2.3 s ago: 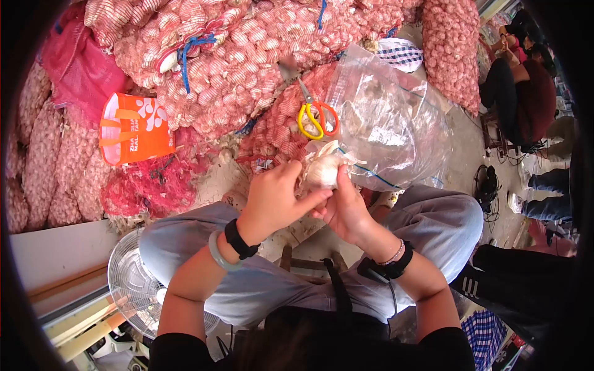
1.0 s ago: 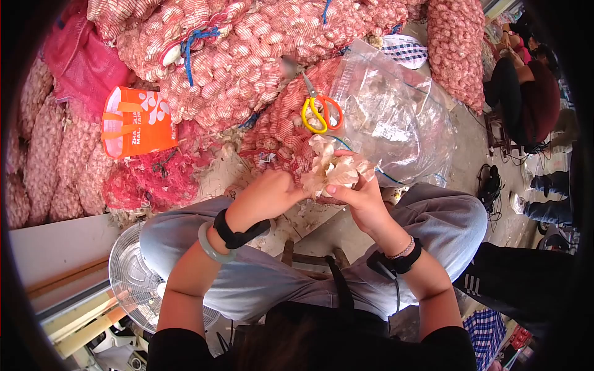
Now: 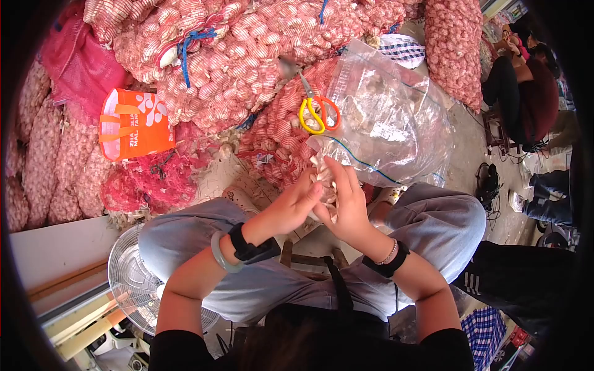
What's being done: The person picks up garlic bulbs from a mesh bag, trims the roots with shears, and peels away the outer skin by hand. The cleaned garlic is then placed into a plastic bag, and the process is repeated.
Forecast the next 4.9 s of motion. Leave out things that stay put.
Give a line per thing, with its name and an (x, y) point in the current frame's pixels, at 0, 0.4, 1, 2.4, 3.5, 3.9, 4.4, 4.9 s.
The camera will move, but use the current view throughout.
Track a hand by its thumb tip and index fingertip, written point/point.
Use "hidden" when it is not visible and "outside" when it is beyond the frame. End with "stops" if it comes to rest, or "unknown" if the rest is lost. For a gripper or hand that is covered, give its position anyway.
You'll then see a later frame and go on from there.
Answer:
white garlic bulb: (325, 187) (316, 208) (269, 163) hidden (259, 142) (280, 133) (311, 149) (321, 167)
yellow and orange shears: (314, 103) (314, 103) (314, 103) (314, 103) (312, 103) (328, 113) (353, 126) (376, 113)
left hand: (322, 186)/(323, 170) (331, 236)/(330, 178) (282, 165)/(284, 150) unknown
right hand: (312, 199)/(326, 162) (313, 192)/(322, 187) (331, 236)/(319, 215) unknown

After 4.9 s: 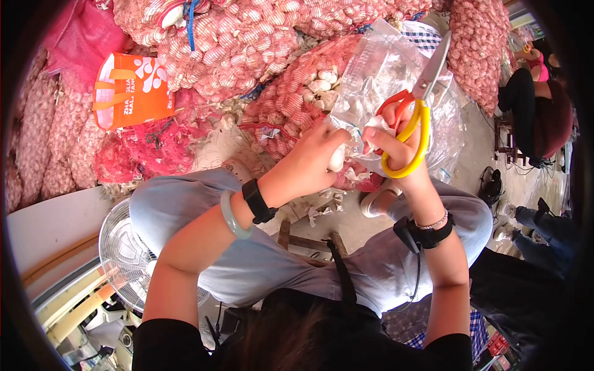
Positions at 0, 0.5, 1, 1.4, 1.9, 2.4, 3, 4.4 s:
white garlic bulb: (338, 151) (276, 82) (297, 101) (300, 110) (294, 109) (298, 114) (294, 145) (290, 155)
yellow and orange shears: (415, 104) (350, 161) (363, 153) (361, 143) (359, 142) (378, 135) (370, 152) (368, 161)
left hand: (330, 165)/(347, 135) (276, 93)/(285, 77) (307, 127)/(294, 74) (313, 137)/(296, 76) (309, 134)/(289, 76) (285, 130)/(300, 87) (281, 117)/(318, 126) (297, 113)/(320, 160)
right hand: (367, 133)/(390, 126) (336, 201)/(356, 152) (344, 190)/(372, 139) (347, 175)/(378, 139) (354, 163)/(378, 142) (368, 160)/(390, 128) (370, 173)/(386, 136) (373, 169)/(387, 149)

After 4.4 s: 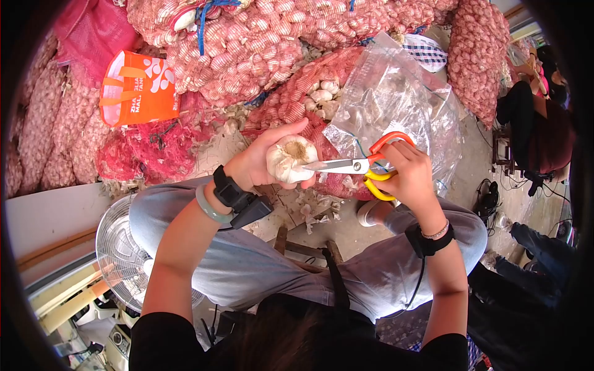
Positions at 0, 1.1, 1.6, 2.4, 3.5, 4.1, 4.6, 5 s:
white garlic bulb: (291, 159) (296, 164) (295, 161) (298, 151) (293, 144) (311, 164) (304, 150) (318, 149)
yellow and orange shears: (365, 167) (358, 172) (367, 162) (359, 164) (351, 167) (357, 165) (372, 158) (369, 154)
left hand: (299, 119)/(319, 164) (306, 129)/(325, 167) (304, 124)/(322, 162) (295, 118)/(313, 145) (285, 113)/(305, 137) (297, 127)/(317, 148) (287, 120)/(311, 135) (301, 125)/(332, 141)
right hand: (370, 175)/(383, 156) (363, 187)/(371, 156) (363, 179)/(380, 149) (364, 181)/(372, 156) (344, 188)/(360, 160) (359, 177)/(369, 156) (356, 167)/(371, 156) (350, 170)/(370, 154)

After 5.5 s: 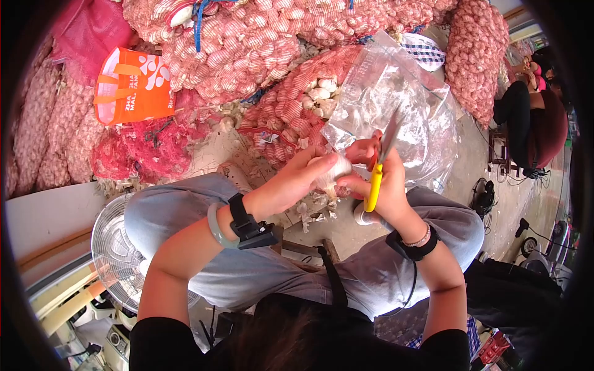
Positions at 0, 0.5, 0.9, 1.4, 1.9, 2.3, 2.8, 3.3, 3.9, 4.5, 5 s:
white garlic bulb: (331, 168) (328, 156) (329, 168) (331, 172) (334, 186) (330, 190) (330, 178) (320, 177) (336, 169) (310, 152) (305, 162)
yellow and orange shears: (380, 162) (393, 160) (377, 176) (381, 170) (385, 156) (380, 166) (363, 161) (358, 165) (383, 169) (381, 163) (378, 169)
left hand: (326, 154)/(341, 160) (330, 158)/(328, 137) (341, 181)/(336, 149) (340, 186)/(338, 155) (336, 209)/(342, 161) (341, 190)/(340, 179) (335, 170)/(333, 168) (309, 145)/(305, 149) (347, 200)/(346, 144) (300, 162)/(328, 131) (295, 161)/(330, 147)
right hand: (339, 183)/(359, 151) (350, 169)/(371, 155) (354, 173)/(369, 164) (357, 169)/(369, 160) (360, 162)/(370, 152) (349, 178)/(363, 166) (325, 199)/(343, 173) (320, 199)/(342, 173) (344, 185)/(362, 165) (364, 189)/(391, 148) (368, 190)/(390, 151)

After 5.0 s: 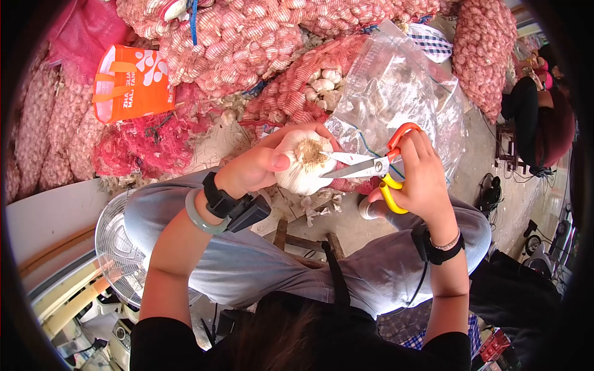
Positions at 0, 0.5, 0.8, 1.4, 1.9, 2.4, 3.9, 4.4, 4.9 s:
white garlic bulb: (304, 161) (299, 158) (300, 159) (299, 153) (319, 152) (318, 145) (350, 140) (345, 144) (330, 139)
yellow and orange shears: (384, 167) (383, 172) (381, 173) (377, 173) (419, 129) (414, 132) (411, 157) (401, 163) (386, 161)
left hand: (292, 163)/(332, 144) (291, 159)/(328, 143) (297, 158)/(328, 149) (295, 151)/(326, 143) (320, 148)/(330, 138) (320, 135)/(330, 137) (360, 167)/(361, 121) (352, 178)/(355, 125) (340, 164)/(335, 120)
right hand: (373, 189)/(398, 148) (377, 191)/(400, 156) (375, 191)/(399, 160) (378, 186)/(393, 161) (394, 148)/(407, 146) (392, 150)/(404, 147) (408, 176)/(418, 144) (404, 178)/(418, 151) (386, 176)/(404, 152)

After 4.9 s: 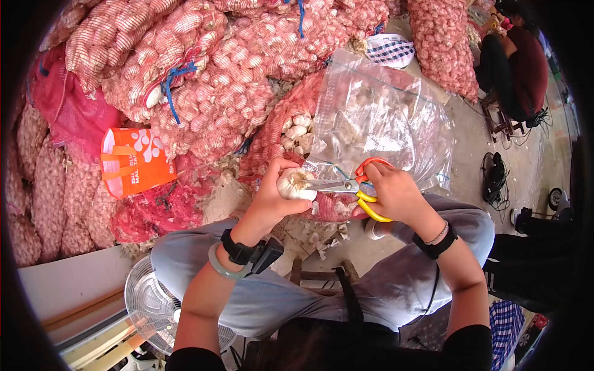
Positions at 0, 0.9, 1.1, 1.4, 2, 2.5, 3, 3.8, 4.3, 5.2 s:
white garlic bulb: (297, 185) (293, 184) (294, 182) (285, 181) (282, 180) (287, 174) (303, 182) (282, 178) (272, 168) hidden
yellow and orange shears: (356, 187) (357, 188) (353, 188) (346, 190) (342, 195) (338, 204) (352, 218) (321, 119) (356, 118) hidden
clear plastic zip bag: (382, 122) (382, 122) (382, 122) (382, 122) (382, 122) (382, 122) (382, 122) (382, 122) (390, 138) (482, 108)
left hand: (309, 204)/(299, 168) (310, 202)/(291, 164) (311, 199)/(288, 161) (308, 192)/(280, 162) (299, 188)/(272, 161) (305, 184)/(277, 156) (320, 194)/(296, 157) (278, 166)/(280, 165) (267, 151)/(277, 153) (487, 66)/(482, 57)
right hand: (360, 201)/(371, 175) (352, 205)/(361, 176) (353, 203)/(360, 176) (347, 204)/(361, 180) (343, 205)/(356, 189) (332, 225)/(351, 198) (339, 237)/(368, 215) (315, 130)/(334, 125) (351, 125)/(364, 119) (564, 150)/(570, 158)

